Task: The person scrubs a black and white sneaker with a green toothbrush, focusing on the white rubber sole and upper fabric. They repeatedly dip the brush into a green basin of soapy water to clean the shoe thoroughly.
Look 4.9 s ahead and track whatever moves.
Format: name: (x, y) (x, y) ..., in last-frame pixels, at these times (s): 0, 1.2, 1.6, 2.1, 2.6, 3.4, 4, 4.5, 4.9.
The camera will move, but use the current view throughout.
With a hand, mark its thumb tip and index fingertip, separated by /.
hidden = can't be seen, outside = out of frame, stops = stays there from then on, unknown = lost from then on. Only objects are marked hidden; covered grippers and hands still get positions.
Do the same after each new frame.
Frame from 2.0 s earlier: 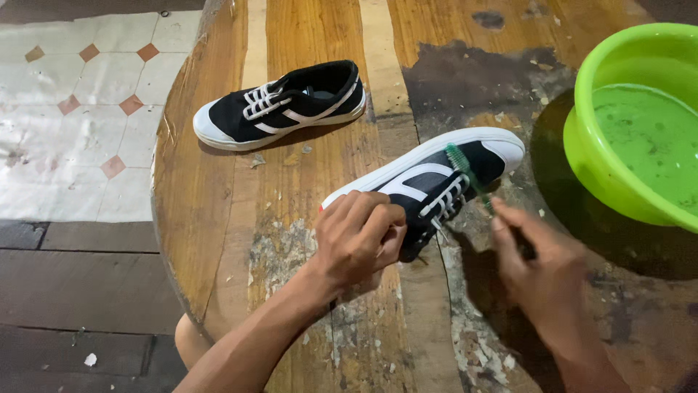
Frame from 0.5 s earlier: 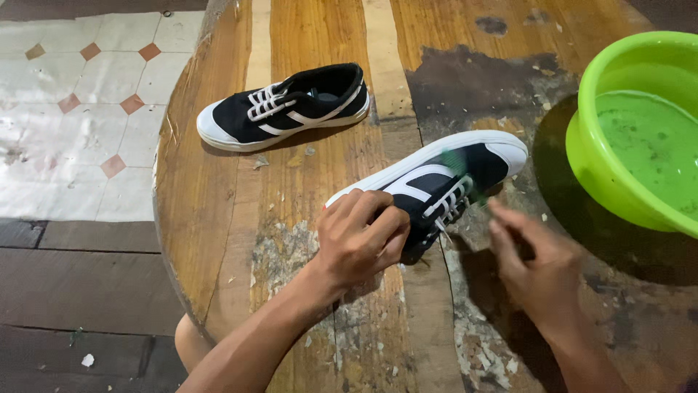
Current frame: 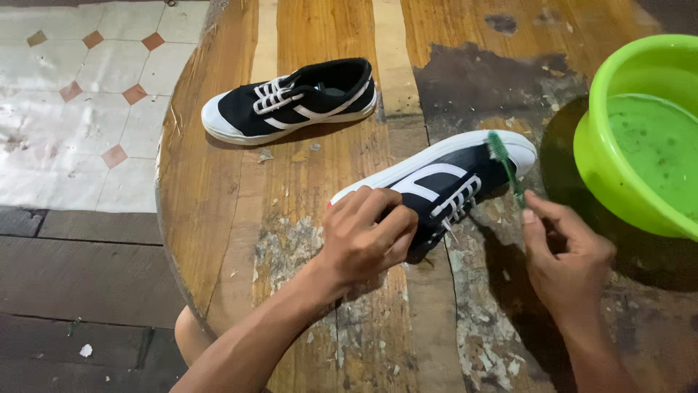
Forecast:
green toothbrush: (511, 176) (487, 190) (459, 213) (450, 227) (438, 244) (455, 226) (466, 212) (444, 237) (465, 210)
left hand: (399, 204)/(405, 223) (402, 204)/(404, 222) (404, 206)/(408, 216) (417, 215)/(414, 179) (419, 214)/(420, 178) (412, 215)/(422, 181) (410, 214)/(419, 179) (414, 216)/(421, 180) (407, 212)/(419, 176)
right hand: (526, 219)/(524, 198) (507, 236)/(502, 215) (492, 260)/(483, 237) (485, 261)/(476, 241) (476, 274)/(467, 257) (484, 263)/(476, 245) (488, 255)/(485, 231) (480, 265)/(473, 245) (495, 249)/(489, 228)

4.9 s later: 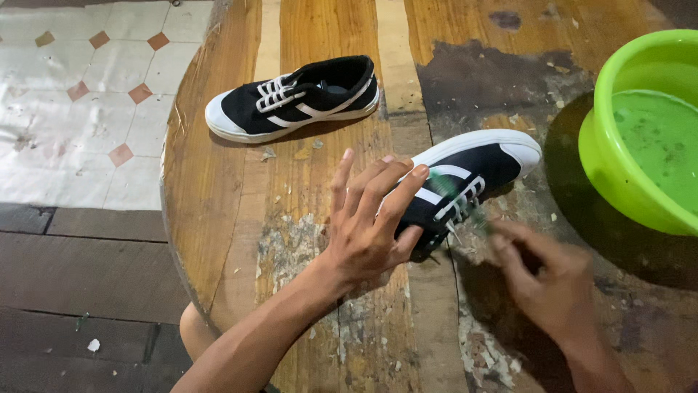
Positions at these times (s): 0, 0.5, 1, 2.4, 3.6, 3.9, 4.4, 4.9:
green toothbrush: (467, 207) (501, 188) (474, 196) (500, 182) (479, 196) (472, 198) (485, 192) (483, 190)
right hand: (497, 246)/(491, 226) (518, 228)/(516, 206) (499, 234)/(500, 208) (512, 225)/(514, 203) (499, 234)/(502, 207) (499, 233)/(500, 208) (499, 234)/(499, 209) (505, 231)/(502, 208)

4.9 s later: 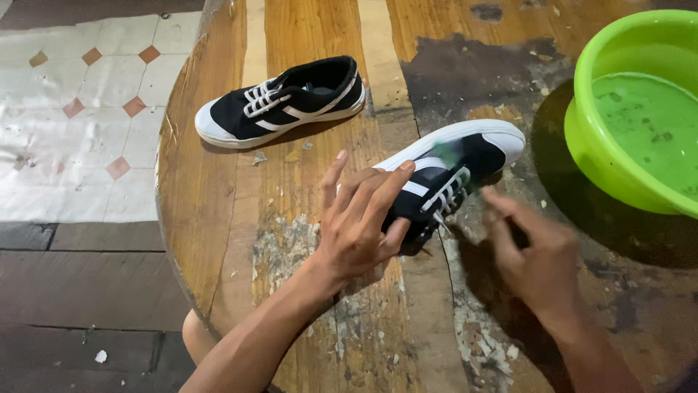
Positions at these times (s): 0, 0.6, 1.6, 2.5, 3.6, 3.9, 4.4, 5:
green toothbrush: (467, 179) (452, 199) (442, 190) (435, 221) (441, 202) (444, 189) (496, 157) (482, 165)
left hand: (393, 202)/(405, 167) (393, 203)/(403, 166) (396, 207)/(405, 166) (395, 208)/(408, 167) (394, 201)/(395, 159) (390, 195)/(391, 159) stops
right hand: (491, 218)/(486, 195) (480, 235)/(473, 211) (465, 223)/(455, 199) (465, 257)/(453, 231) (476, 231)/(466, 210) (479, 218)/(475, 196) (509, 196)/(506, 176) (505, 203)/(504, 180)

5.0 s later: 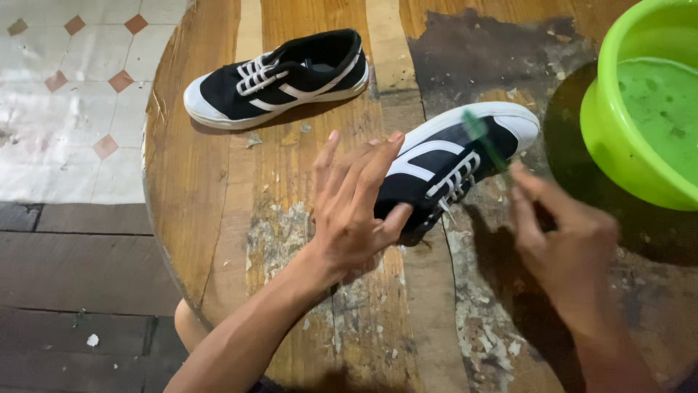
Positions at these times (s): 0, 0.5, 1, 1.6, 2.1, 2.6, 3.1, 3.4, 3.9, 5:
green toothbrush: (494, 154) (499, 154) (480, 166) (458, 176) (504, 152) (469, 171) (486, 162) (475, 168) (486, 162) (469, 173)
right hand: (517, 196)/(518, 171) (516, 197)/(515, 174) (502, 204)/(500, 179) (489, 213)/(488, 185) (518, 197)/(518, 172) (494, 212)/(490, 185) (508, 202)/(504, 178) (502, 210)/(496, 183) (507, 207)/(504, 182) (500, 210)/(494, 187)

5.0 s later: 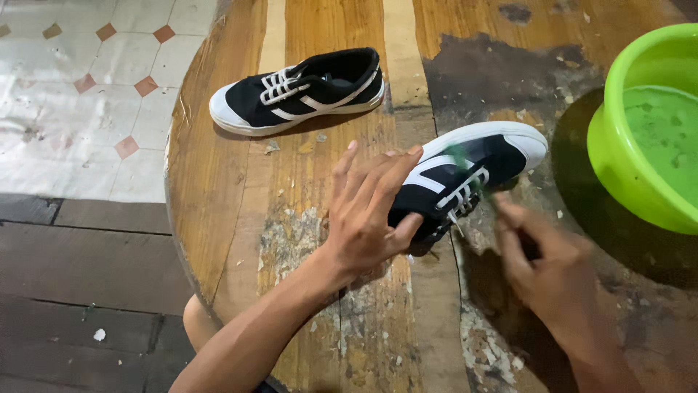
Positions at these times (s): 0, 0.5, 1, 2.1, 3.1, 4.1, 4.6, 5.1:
green toothbrush: (480, 186) (510, 171) (478, 184) (493, 179) (505, 174) (482, 184) (499, 179) (483, 182)
left hand: (410, 200)/(415, 155) (413, 200)/(416, 157) (416, 199)/(418, 187) (416, 198)/(414, 198) stops
right hand: (509, 222)/(503, 200) (530, 211)/(525, 189) (505, 226)/(503, 199) (516, 216)/(513, 192) (526, 215)/(524, 188) (512, 223)/(506, 195) stops

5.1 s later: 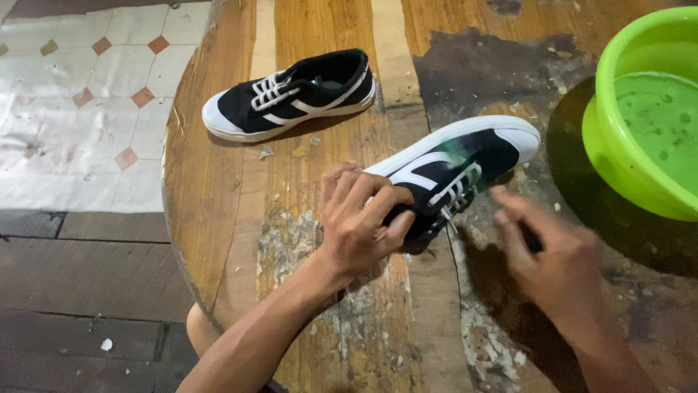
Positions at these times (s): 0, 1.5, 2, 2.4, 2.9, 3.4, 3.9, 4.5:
green toothbrush: (474, 179) (499, 165) (468, 185) (475, 180) (504, 165) (463, 187) (505, 163) (498, 172)
right hand: (505, 219)/(500, 192) (516, 212)/(513, 184) (500, 225)/(496, 197) (504, 219)/(500, 193) (519, 210)/(517, 183) (496, 229)/(491, 199) (521, 210)/(520, 182) (518, 213)/(512, 189)

